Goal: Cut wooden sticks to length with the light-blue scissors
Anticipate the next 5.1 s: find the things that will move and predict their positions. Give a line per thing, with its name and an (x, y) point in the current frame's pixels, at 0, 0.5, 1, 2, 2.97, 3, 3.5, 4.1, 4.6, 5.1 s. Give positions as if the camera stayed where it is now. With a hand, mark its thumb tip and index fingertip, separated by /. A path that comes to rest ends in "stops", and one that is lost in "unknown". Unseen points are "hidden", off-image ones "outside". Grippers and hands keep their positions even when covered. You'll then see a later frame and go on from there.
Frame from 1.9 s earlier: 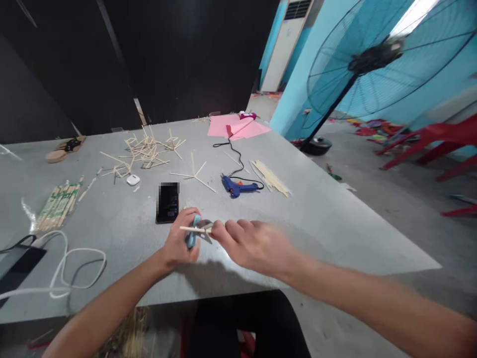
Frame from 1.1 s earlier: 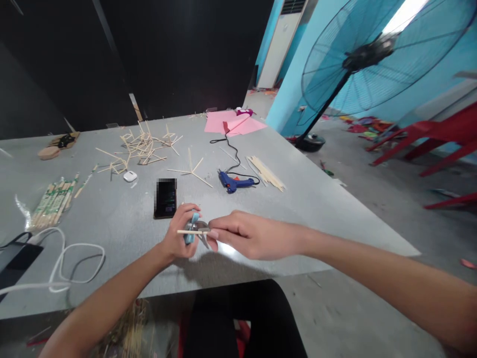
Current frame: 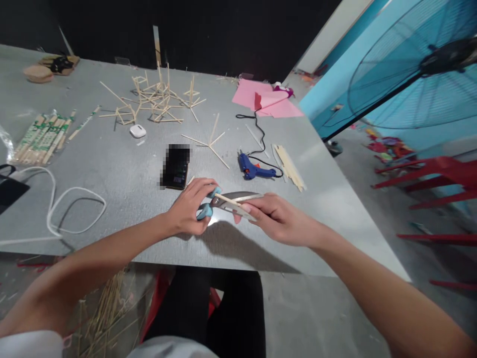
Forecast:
long wooden stick: (234, 205) (229, 200) (229, 199) (227, 197) (221, 193) stops
left hand: (208, 217)/(222, 193) (207, 221)/(226, 189) (208, 222)/(227, 188) (207, 218)/(227, 190) (206, 218)/(224, 188) (206, 217)/(224, 188) (207, 219)/(228, 201) (206, 218)/(226, 192) stops
right hand: (239, 207)/(237, 226) (234, 204)/(238, 226) (232, 204)/(242, 227) (237, 206)/(241, 217) (239, 198)/(234, 204) (238, 198)/(234, 205) (234, 202)/(239, 215) (247, 199)/(233, 202) (251, 198)/(235, 199) (249, 198)/(238, 196)

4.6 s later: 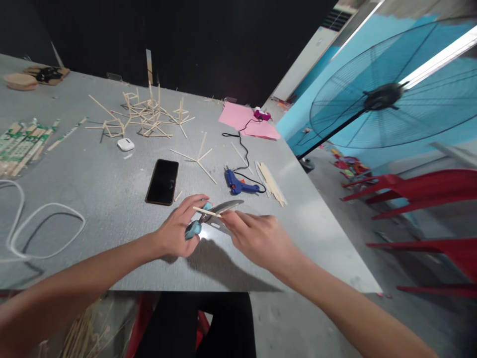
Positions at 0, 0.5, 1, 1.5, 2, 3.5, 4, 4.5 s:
long wooden stick: (210, 213) (209, 212) (208, 212) (215, 219) (212, 217) (206, 215) (212, 224) (207, 219)
right hand: (238, 217)/(222, 217) (235, 217)/(225, 215) (238, 216)/(224, 215) (222, 220)/(230, 242) (224, 222)/(223, 234) (230, 218)/(224, 219) (226, 229)/(226, 240) (234, 223)/(221, 226)

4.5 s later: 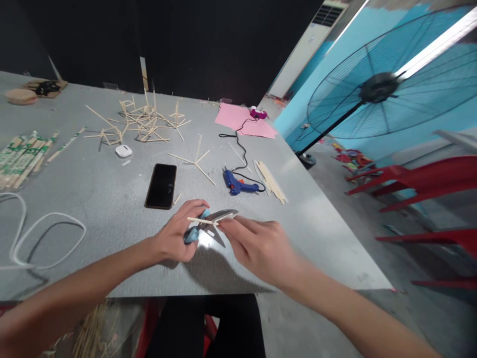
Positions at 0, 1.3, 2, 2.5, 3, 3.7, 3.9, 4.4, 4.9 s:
light-blue scissors: (201, 226) (202, 225) (212, 236) (200, 205) (225, 212) (230, 225) stops
long wooden stick: (206, 222) (205, 220) (222, 238) (310, 283) (349, 284) (267, 237) (237, 209) (240, 195) (254, 204)
short wooden stick offcut: hidden hidden hidden hidden hidden hidden hidden (232, 202) (239, 212)
left hand: (196, 238)/(213, 216) (194, 242)/(212, 213) (205, 253)/(223, 221) (193, 222)/(212, 197) (204, 220)/(225, 201) (248, 239)/(251, 229) (226, 211)/(222, 213) (230, 209)/(228, 216) (236, 213)/(236, 216)
right hand: (233, 225)/(220, 229) (227, 225)/(220, 222) (238, 250)/(231, 256) (339, 310)/(307, 325) (371, 303)/(360, 303) (283, 252)/(274, 244) (250, 217)/(245, 212) (241, 192)/(225, 198) (247, 204)/(232, 215)

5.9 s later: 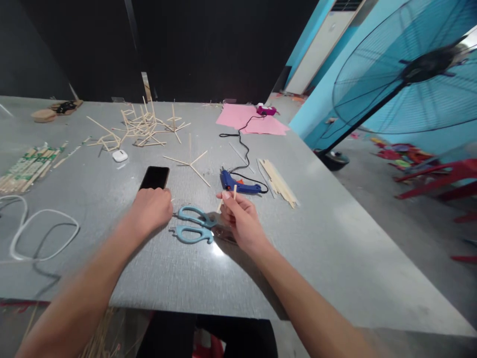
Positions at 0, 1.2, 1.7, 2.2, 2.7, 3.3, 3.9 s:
long wooden stick: (235, 193) (231, 201) (230, 202) (233, 197) (234, 196) (321, 169) (290, 172)
left hand: (168, 202)/(164, 205) (216, 210)/(213, 212) (218, 215)/(212, 220) (222, 216)/(215, 215) (220, 214)/(212, 209) (287, 215)/(281, 202) (288, 203)/(277, 196)
right hand: (223, 192)/(217, 199) (212, 199)/(209, 206) (210, 201)/(204, 207) (212, 198)/(207, 205) (218, 195)/(216, 201) (301, 170)/(307, 180) (283, 176)/(279, 182)

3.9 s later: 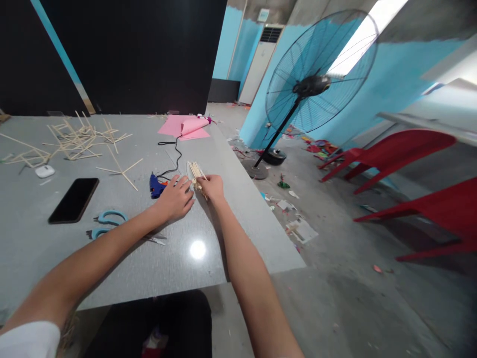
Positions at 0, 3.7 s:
left hand: (195, 200)/(192, 195) (197, 181)/(188, 183)
right hand: (198, 178)/(198, 184) (200, 189)/(203, 193)

